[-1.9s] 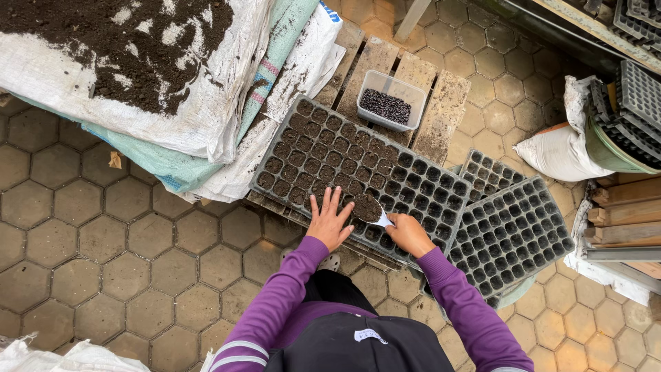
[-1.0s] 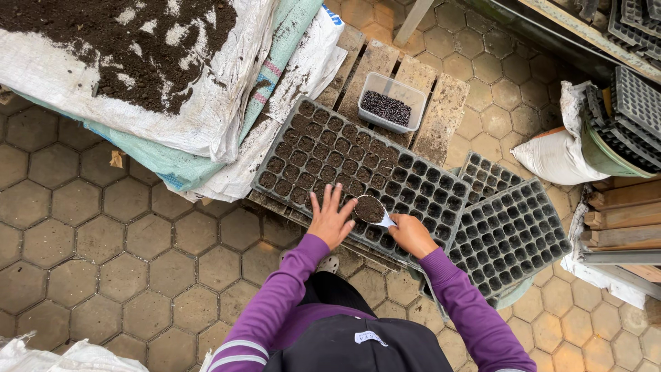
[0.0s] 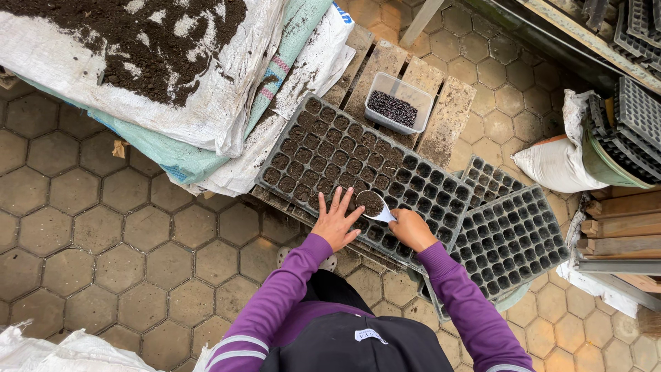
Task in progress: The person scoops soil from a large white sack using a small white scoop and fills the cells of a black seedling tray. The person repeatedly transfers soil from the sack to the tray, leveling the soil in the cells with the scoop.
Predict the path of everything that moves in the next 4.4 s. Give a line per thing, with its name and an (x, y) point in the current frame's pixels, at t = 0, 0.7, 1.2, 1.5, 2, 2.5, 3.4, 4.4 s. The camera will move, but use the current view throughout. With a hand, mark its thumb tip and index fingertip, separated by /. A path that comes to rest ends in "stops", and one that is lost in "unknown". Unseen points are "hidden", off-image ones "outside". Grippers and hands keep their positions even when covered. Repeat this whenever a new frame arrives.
small white plastic scoop: (379, 210) (385, 208) (380, 206) (377, 207) (382, 205) (393, 207) (399, 206) (399, 197)
left hand: (359, 231)/(363, 207) (354, 221)/(351, 192) (353, 215)/(357, 192) (355, 220)/(361, 198) (348, 215)/(347, 190) (357, 213)/(356, 187) (380, 221)/(387, 198) (369, 198)/(379, 185)
right hand: (391, 223)/(390, 215) (397, 221)/(397, 213) (392, 219)/(391, 211) (389, 219)/(388, 212) (395, 220)/(394, 212) (405, 223)/(403, 214) (412, 218)/(414, 218) (415, 210)/(415, 208)

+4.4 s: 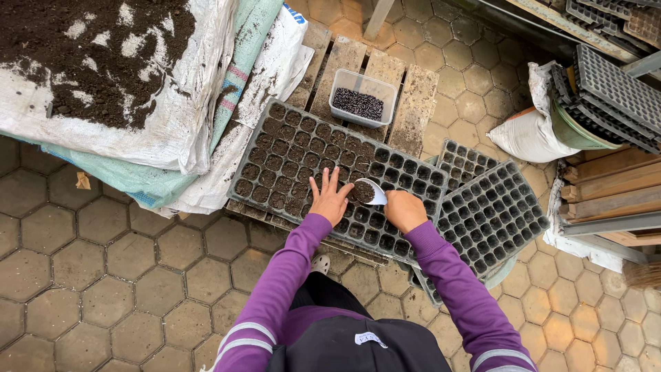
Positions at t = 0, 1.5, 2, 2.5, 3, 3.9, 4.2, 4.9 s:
small white plastic scoop: (373, 194) (371, 195) (369, 202) (362, 209) (357, 210) (301, 149) (223, 112) (52, 7)
left hand: (344, 199)/(351, 184) (343, 206)/(356, 191) (333, 207)/(337, 189) (336, 220)/(341, 201) (335, 219)/(331, 195) (293, 161)/(276, 129) (209, 129)/(175, 99) (33, 62)/outside
right hand: (390, 205)/(390, 203) (387, 207)/(383, 196) (386, 214)/(383, 202) (381, 224)/(377, 210) (377, 234)/(372, 209) (317, 172)/(309, 156) (247, 132)/(238, 116) (82, 24)/(77, 6)

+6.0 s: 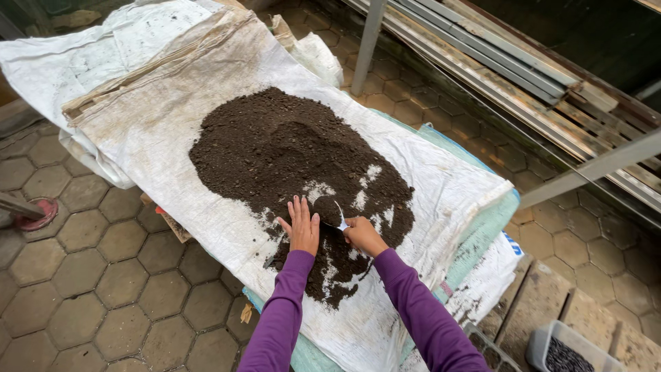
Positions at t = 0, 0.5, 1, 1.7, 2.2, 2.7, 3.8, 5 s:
small white plastic scoop: (336, 217) (386, 267) outside outside outside outside outside outside
left hand: (315, 214)/(302, 198) (367, 263)/(357, 237) outside outside outside outside outside outside
right hand: (347, 232)/(343, 221) (400, 285)/(391, 274) outside outside outside outside outside outside

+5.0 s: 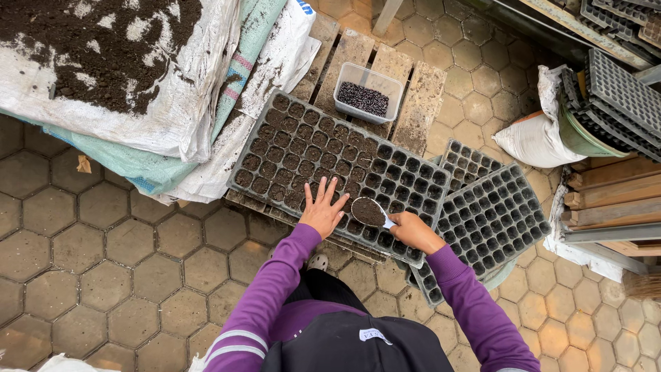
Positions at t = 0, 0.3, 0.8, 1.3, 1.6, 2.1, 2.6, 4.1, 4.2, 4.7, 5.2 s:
left hand: (341, 211)/(345, 192) (345, 228)/(349, 208) (354, 230)/(355, 208) (336, 225)/(336, 210) (344, 240)/(347, 217) (341, 237)/(342, 218) (340, 232)/(346, 211) (339, 229)/(340, 214) (338, 227)/(339, 209) (338, 237)/(336, 219) (345, 225)/(354, 205)

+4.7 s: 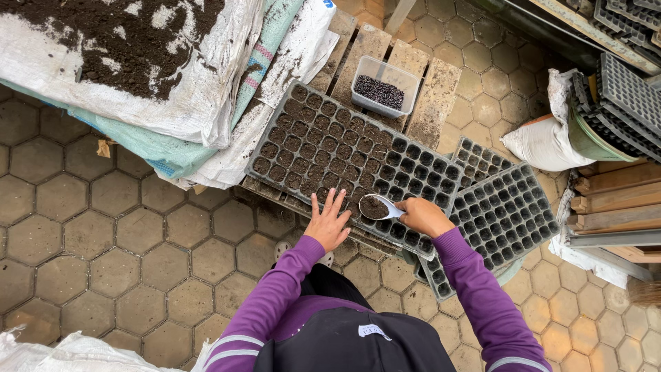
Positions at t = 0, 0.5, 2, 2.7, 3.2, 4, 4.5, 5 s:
small white plastic scoop: (384, 209) (383, 208) (388, 208) (390, 213) (389, 214) (418, 144) (414, 137) (411, 136)
left hand: (349, 229)/(348, 211) (357, 217)/(366, 198) (351, 216)/(348, 209) (352, 217)/(359, 215) (349, 217)/(356, 210) (377, 146)/(389, 130) stops
right hand: (402, 218)/(395, 206) (401, 219)/(392, 206) (409, 220)/(399, 206) (410, 228)/(398, 216) (409, 230)/(397, 217) (430, 158)/(428, 153) (431, 144)/(433, 145) (432, 142)/(430, 142)

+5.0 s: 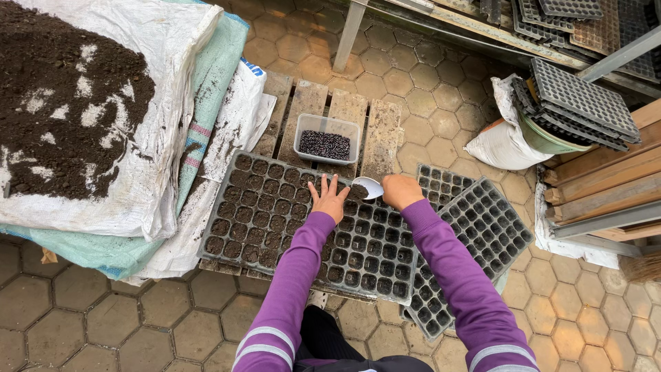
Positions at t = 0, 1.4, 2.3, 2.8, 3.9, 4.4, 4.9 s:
small white plastic scoop: (370, 189) (374, 196) (351, 206) (342, 181) (31, 120) (28, 139) (45, 138)
left hand: (337, 203)/(347, 189) (340, 207)/(346, 188) (340, 228)/(337, 206) (327, 206)/(315, 179) (9, 157)/outside (11, 148)/outside (23, 145)/(3, 132)
right hand: (391, 192)/(390, 190) (393, 207)/(386, 196) (373, 221)/(368, 203) (357, 201)/(348, 189) (57, 129)/(60, 116) (38, 151)/(41, 154) (69, 150)/(61, 145)

